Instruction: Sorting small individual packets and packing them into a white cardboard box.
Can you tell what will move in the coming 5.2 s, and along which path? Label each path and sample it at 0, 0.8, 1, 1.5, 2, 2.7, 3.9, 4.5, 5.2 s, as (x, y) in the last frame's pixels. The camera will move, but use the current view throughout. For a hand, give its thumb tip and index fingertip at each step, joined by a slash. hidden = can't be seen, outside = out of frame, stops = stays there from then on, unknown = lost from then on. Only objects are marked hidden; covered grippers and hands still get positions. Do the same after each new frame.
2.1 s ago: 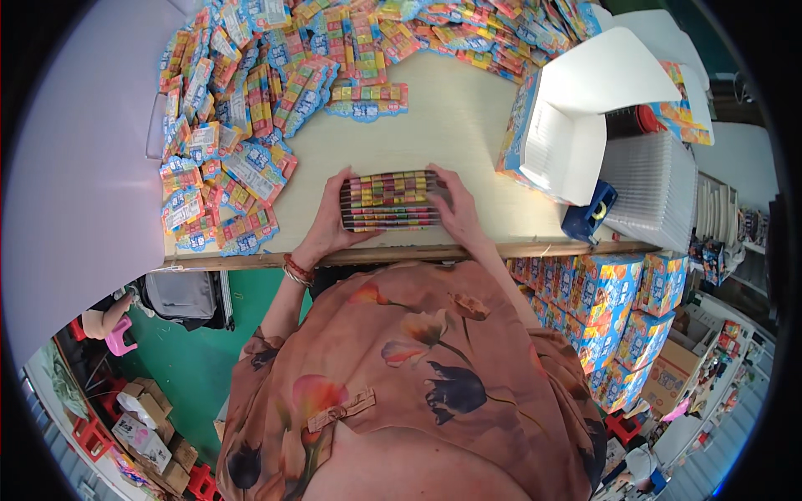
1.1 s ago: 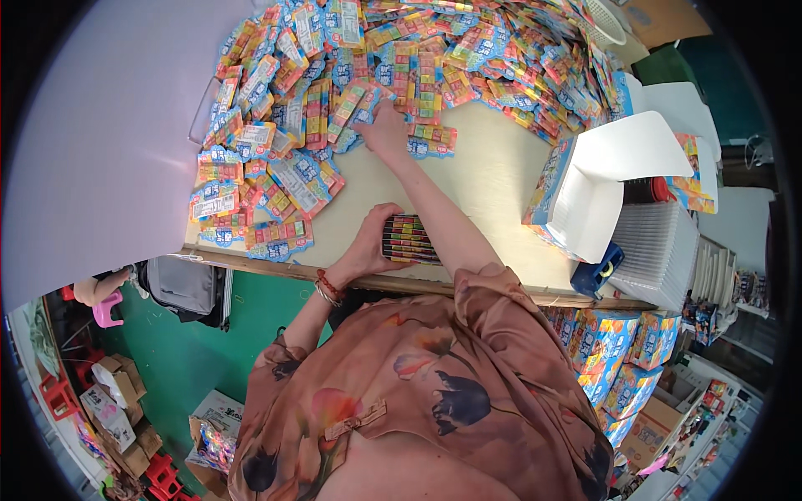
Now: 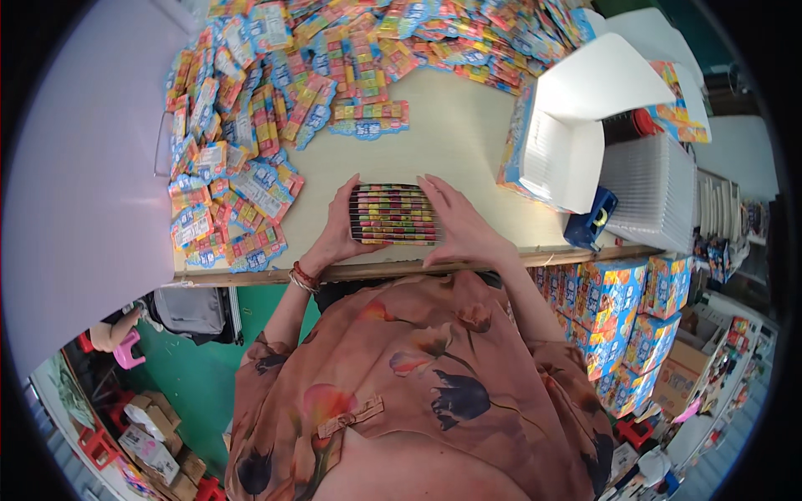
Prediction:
thick stack of colorful candy packets: (393, 213) (576, 159) (564, 174) (567, 170) (555, 177) (557, 182) stops
small stack of colorful candy packets: hidden hidden hidden hidden hidden hidden (358, 56) (380, 81) (383, 140)
left hand: (384, 245)/(355, 175) (553, 178)/(578, 126) (546, 191)/(569, 144) (543, 198)/(561, 139) (532, 188)/(546, 150) (552, 190)/(549, 150) (365, 87)/(348, 74) (359, 106)/(330, 94) (352, 158)/(365, 161)
right hand: (425, 253)/(422, 180) (576, 203)/(597, 144) (572, 207)/(588, 156) (582, 193)/(584, 190) (568, 202)/(573, 197) (564, 173)/(563, 149) (356, 74)/(372, 62) (401, 74)/(406, 72) (394, 137)/(388, 139)

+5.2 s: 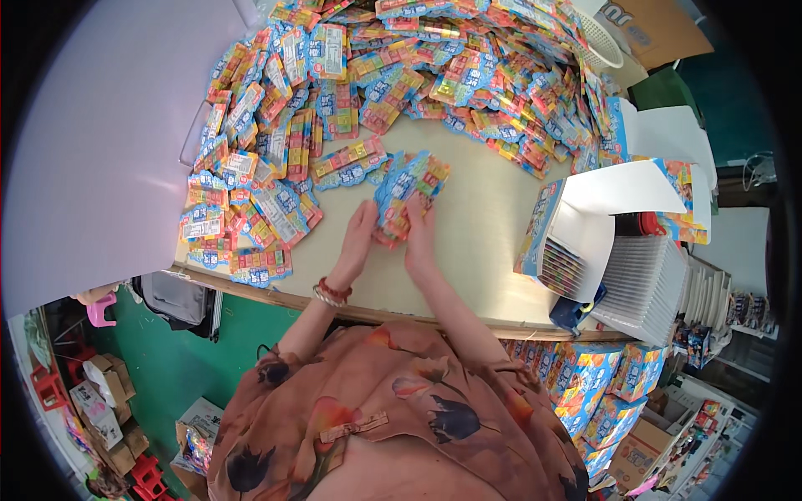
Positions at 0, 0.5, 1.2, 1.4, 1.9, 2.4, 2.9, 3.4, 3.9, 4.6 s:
small stack of colorful candy packets: (407, 194) (387, 227) (375, 237) (381, 237) (384, 234) (385, 234) (390, 236) (392, 237) (390, 237) (400, 272)
colorful candy packet: (462, 78) (462, 78) (462, 78) (462, 78) (462, 78) (507, 72) (395, 222) hidden hidden hidden
colorful candy packet: hidden hidden hidden hidden hidden hidden (479, 62) (482, 63) (444, 160) (399, 207)
left hand: (375, 205)/(385, 209) (367, 254)/(362, 225) (365, 257)/(361, 220) (362, 258)/(363, 230) (362, 254)/(363, 231) (364, 252)/(365, 229) (370, 253)/(373, 203) (366, 253)/(376, 221) (367, 251)/(372, 224) (371, 285)/(384, 258)
right hand: (418, 195)/(411, 193) (417, 231)/(404, 238) (393, 221)/(393, 213) (401, 217)/(396, 210) (487, 86)/(483, 97) (510, 91)/(514, 91) (417, 186)/(413, 184) (484, 74)/(488, 86) (458, 174)/(463, 165) (421, 195)/(419, 181)

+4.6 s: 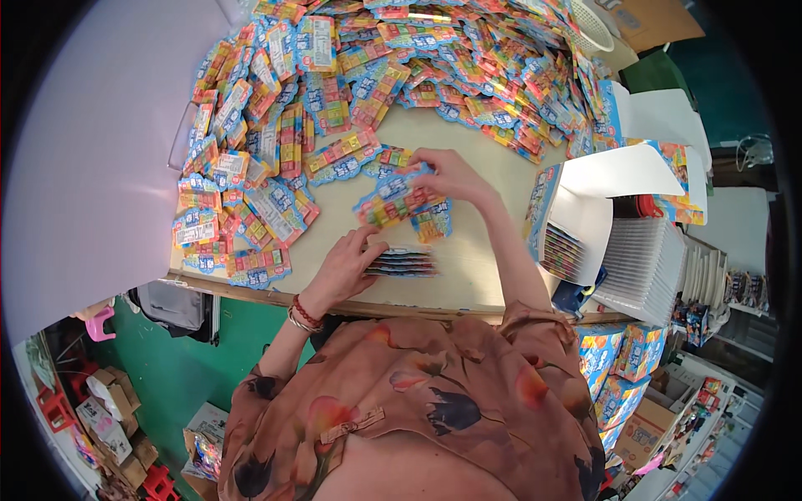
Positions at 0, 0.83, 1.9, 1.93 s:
colorful candy packet: (397, 197) (395, 253) hidden hidden
colorful candy packet: (431, 218) (392, 235) hidden hidden
colorful candy packet: (378, 94) (378, 94) (394, 119) (393, 130)
left hand: (372, 277)/(384, 249) (369, 279)/(379, 249) (373, 274)/(379, 231) (372, 274)/(377, 232)
right hand: (417, 184)/(415, 169) (362, 215)/(365, 208) (410, 125)/(403, 102) (413, 142)/(410, 114)

